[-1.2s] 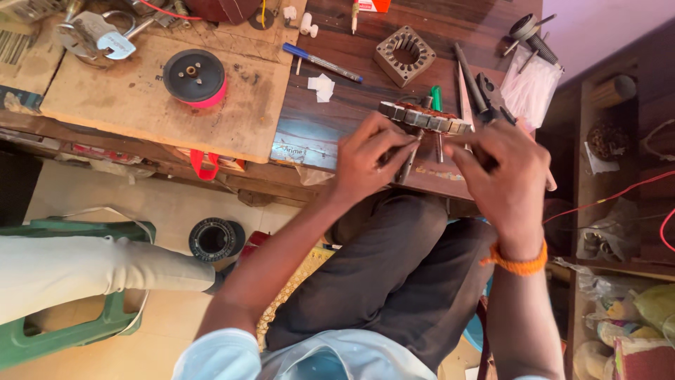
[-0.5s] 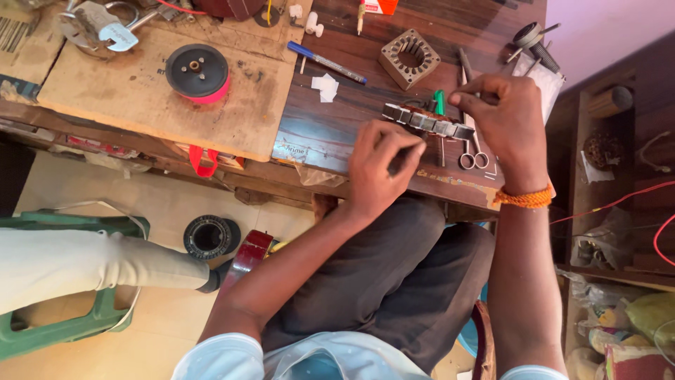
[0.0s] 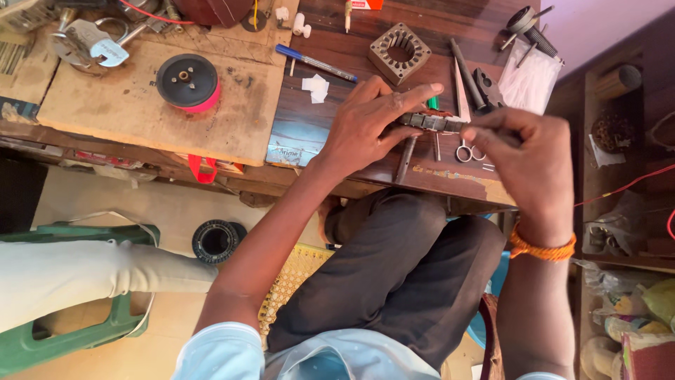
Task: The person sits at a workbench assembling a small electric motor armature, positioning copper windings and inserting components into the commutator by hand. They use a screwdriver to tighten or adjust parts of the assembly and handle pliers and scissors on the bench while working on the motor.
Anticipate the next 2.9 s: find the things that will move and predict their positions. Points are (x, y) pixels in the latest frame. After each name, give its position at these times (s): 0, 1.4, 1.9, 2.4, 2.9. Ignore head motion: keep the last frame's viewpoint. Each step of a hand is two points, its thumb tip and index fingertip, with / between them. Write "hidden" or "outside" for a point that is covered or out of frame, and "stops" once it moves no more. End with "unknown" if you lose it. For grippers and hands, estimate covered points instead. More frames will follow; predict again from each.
thin copper wire strand: (463, 132) (416, 96) (427, 92) (427, 88) (482, 105)
left hand: (417, 134)/(432, 86) (405, 136)/(401, 138) (414, 140)/(408, 143) (406, 132)/(401, 136) (422, 131)/(439, 95)
right hand: (468, 131)/(470, 131) (422, 93)/(429, 89) (430, 91)/(434, 88) (431, 86)/(437, 86) (485, 106)/(487, 102)

